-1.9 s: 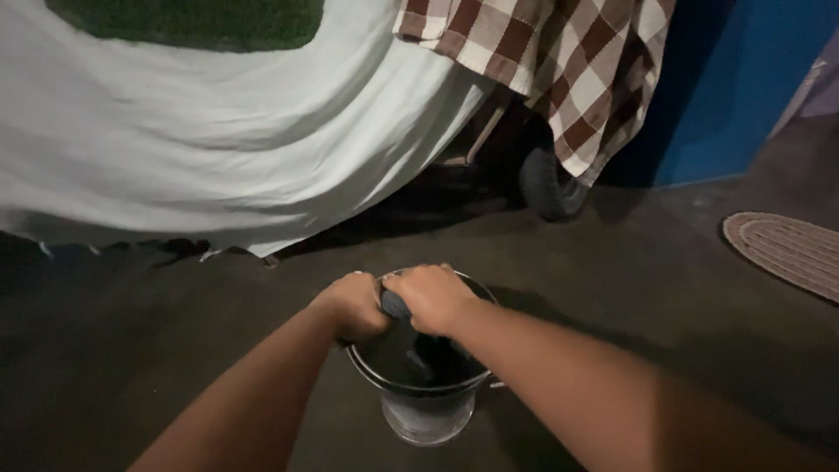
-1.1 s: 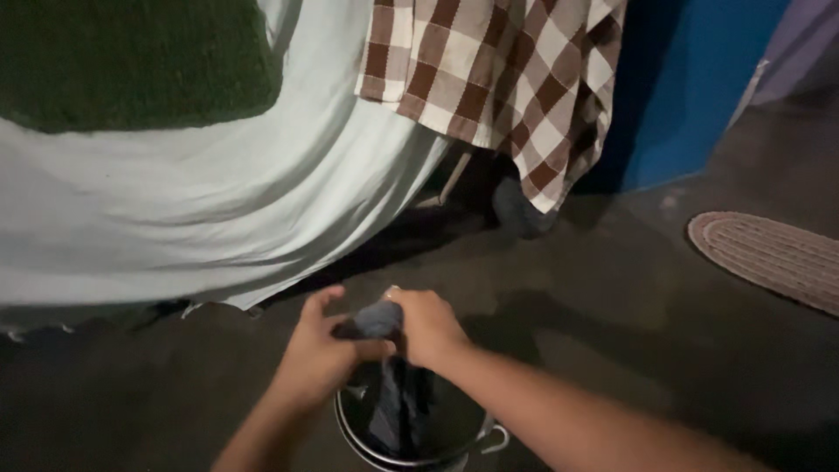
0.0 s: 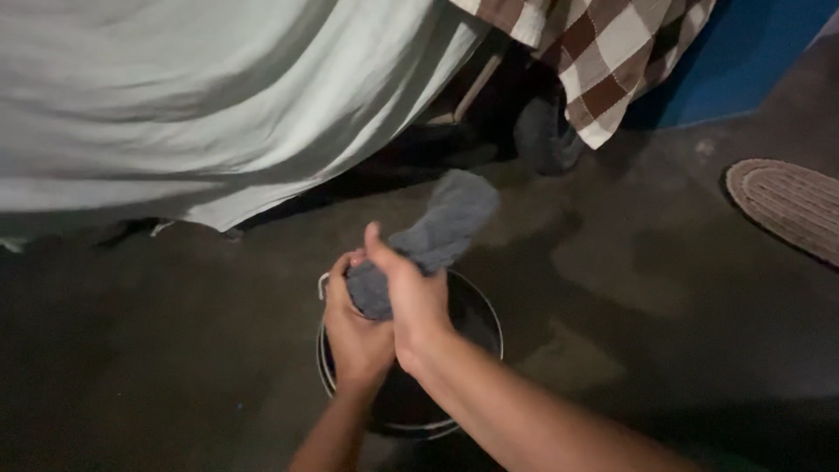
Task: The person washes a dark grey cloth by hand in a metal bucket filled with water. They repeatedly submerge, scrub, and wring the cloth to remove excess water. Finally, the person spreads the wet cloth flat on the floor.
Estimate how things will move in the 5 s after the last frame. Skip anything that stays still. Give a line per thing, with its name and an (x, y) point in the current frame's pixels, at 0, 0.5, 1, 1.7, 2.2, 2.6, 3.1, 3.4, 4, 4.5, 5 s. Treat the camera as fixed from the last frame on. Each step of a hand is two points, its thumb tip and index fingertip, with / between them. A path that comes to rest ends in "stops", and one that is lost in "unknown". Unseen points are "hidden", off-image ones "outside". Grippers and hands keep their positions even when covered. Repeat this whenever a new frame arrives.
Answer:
dark grey cloth: (422, 244) (416, 239) (396, 270) (403, 263) (403, 264) (406, 269) (413, 276) (413, 273) (415, 263) (414, 260) (424, 253)
left hand: (415, 296)/(352, 248) (411, 293)/(387, 282) (402, 331)/(402, 312) (395, 310)/(372, 264) (415, 311)/(381, 256) (428, 245)/(376, 222) (408, 229)/(370, 221) (387, 236)/(357, 235) (343, 263)/(379, 258) (371, 267)/(406, 286) (368, 255)/(372, 236)
right hand: (372, 229)/(369, 251) (378, 222)/(386, 258) (383, 214)/(393, 264) (381, 249)/(376, 241) (454, 214)/(423, 223) (440, 232)/(377, 248) (438, 238)/(377, 265) (428, 226)/(385, 241) (369, 270)/(382, 276) (377, 288)/(380, 271) (450, 198)/(432, 240)

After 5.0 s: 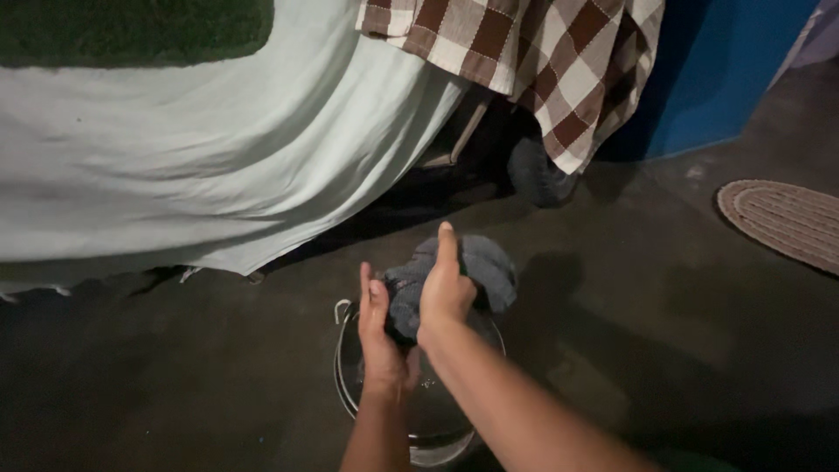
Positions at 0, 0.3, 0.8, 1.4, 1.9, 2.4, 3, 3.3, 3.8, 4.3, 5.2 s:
dark grey cloth: (422, 281) (441, 272) (428, 299) (399, 363) (400, 366) (431, 371) (422, 388) (422, 332) (403, 332) (391, 321) (423, 335)
left hand: (369, 284)/(375, 267) (378, 269)/(404, 270) (375, 299)/(401, 304) (382, 308)/(365, 297) (388, 289)/(377, 283) (435, 294)/(436, 301) (438, 284)/(438, 264) (409, 301)/(396, 291) (371, 295)/(377, 264) (369, 277)/(351, 274) (386, 310)/(377, 281)
right hand: (443, 229)/(431, 269) (396, 253)/(419, 266) (363, 326)/(375, 328) (390, 375)/(391, 357) (391, 383)/(380, 357) (410, 372)/(387, 342) (408, 350)/(389, 335) (420, 278)/(397, 270) (427, 332)/(414, 295) (443, 325)/(412, 283) (418, 271)/(407, 284)

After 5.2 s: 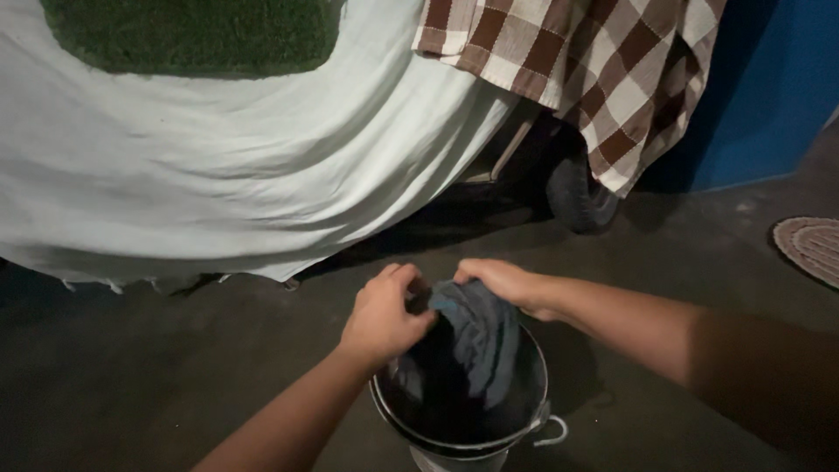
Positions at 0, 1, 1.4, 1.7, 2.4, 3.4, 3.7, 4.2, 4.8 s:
dark grey cloth: (461, 341) (467, 374) (465, 384) (471, 390) (454, 353) (448, 353) (448, 359) (449, 359) (448, 335)
left hand: (429, 311)/(421, 284) (446, 380)/(442, 368) (471, 433)/(474, 399) (476, 434)/(474, 409) (421, 346)/(416, 330) (406, 342)/(407, 322) (415, 316)/(419, 305) (409, 334)/(412, 321) (431, 327)/(423, 323)
right hand: (461, 279)/(448, 292) (483, 375)/(485, 371) (498, 427)/(501, 420) (500, 417)/(509, 412) (474, 299)/(464, 308) (457, 306)/(469, 302) (456, 335)/(442, 290) (449, 319)/(447, 315) (429, 268)/(430, 280)

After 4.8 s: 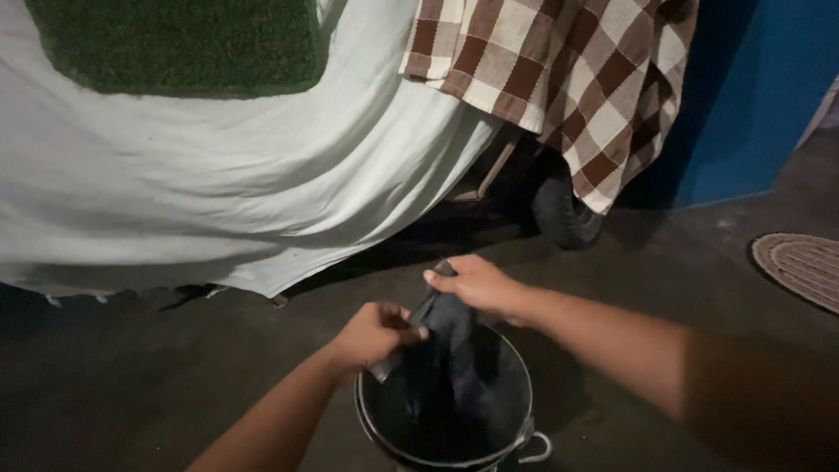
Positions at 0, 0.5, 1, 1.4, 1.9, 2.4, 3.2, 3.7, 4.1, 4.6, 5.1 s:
dark grey cloth: (443, 344) (447, 350) (444, 361) (448, 360) (448, 364) (450, 359) (450, 369) (456, 360) (449, 365) (449, 371) (463, 346)
left hand: (426, 336)/(418, 332) (420, 341)/(414, 340) (423, 328)/(421, 324) (418, 329)/(420, 324) (418, 331)/(422, 315) (422, 337)/(420, 335) (427, 319)/(431, 317) (427, 367)/(425, 362) (418, 335)/(422, 335) (434, 321)/(437, 320) (437, 358)/(431, 356)
right hand: (424, 279)/(425, 290) (428, 294)/(431, 298) (438, 321)/(437, 314) (434, 330)/(434, 319) (434, 329)/(433, 329) (438, 310)/(440, 317) (437, 343)/(445, 340) (443, 318)/(451, 318) (444, 332)/(446, 324) (438, 350)/(446, 341) (440, 320)/(448, 315)

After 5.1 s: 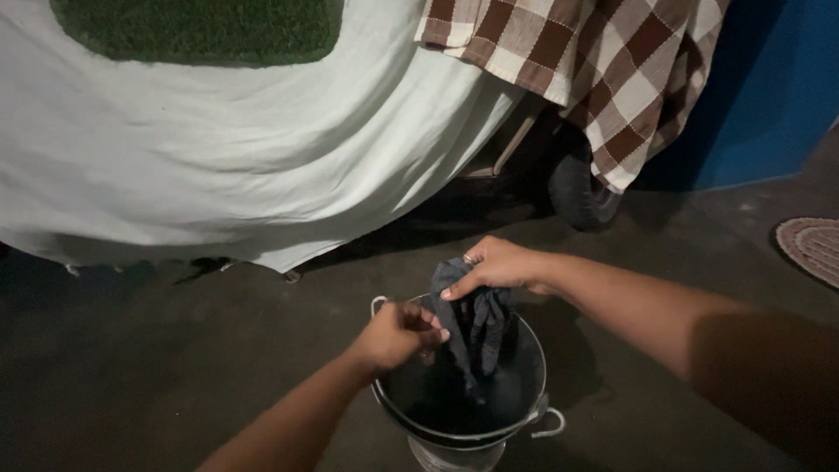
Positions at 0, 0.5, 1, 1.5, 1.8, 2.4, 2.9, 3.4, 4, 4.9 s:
dark grey cloth: (472, 325) (463, 332) (458, 343) (473, 323) (473, 323) (468, 332) (463, 340) (473, 329) (453, 315) (449, 276)
left hand: (446, 335)/(440, 334) (419, 292)/(421, 293) (442, 285)/(443, 287) (447, 344)/(436, 341) (448, 323)/(440, 325) (426, 283)/(425, 282) (449, 299)/(445, 287) (432, 317)/(425, 317) (456, 288)/(412, 251) (461, 329)/(438, 270)
right hand: (450, 298)/(458, 294) (454, 299)/(463, 295) (446, 319)/(458, 312) (457, 292)/(464, 288) (455, 297)/(458, 291) (451, 307)/(463, 299) (455, 312)/(459, 299) (452, 299)/(458, 291) (434, 285)/(432, 280) (431, 232)/(430, 224)

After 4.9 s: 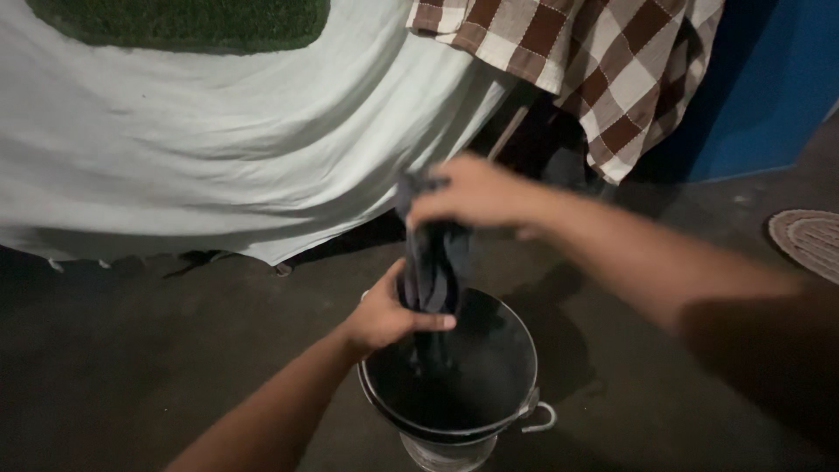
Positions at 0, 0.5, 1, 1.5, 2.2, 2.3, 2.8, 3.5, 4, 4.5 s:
dark grey cloth: (435, 269) (452, 386) (459, 382) (456, 272) (438, 218) (443, 244) (415, 302) (434, 279) (439, 289) (444, 354)
left hand: (447, 321)/(424, 263) (444, 412)/(441, 341) (460, 406)/(454, 374) (471, 318)/(452, 282) (410, 294)/(386, 261) (403, 295)/(394, 255) (427, 234)/(434, 186) (428, 245)/(418, 213) (447, 217)/(451, 187) (436, 318)/(437, 314)
right hand: (416, 223)/(415, 216) (472, 383)/(474, 379) (476, 385)/(480, 380) (439, 231)/(448, 234) (504, 60)/(513, 76) (502, 85)/(505, 134) (474, 327)/(470, 316) (440, 221)/(429, 197) (456, 249)/(438, 206) (459, 330)/(457, 322)

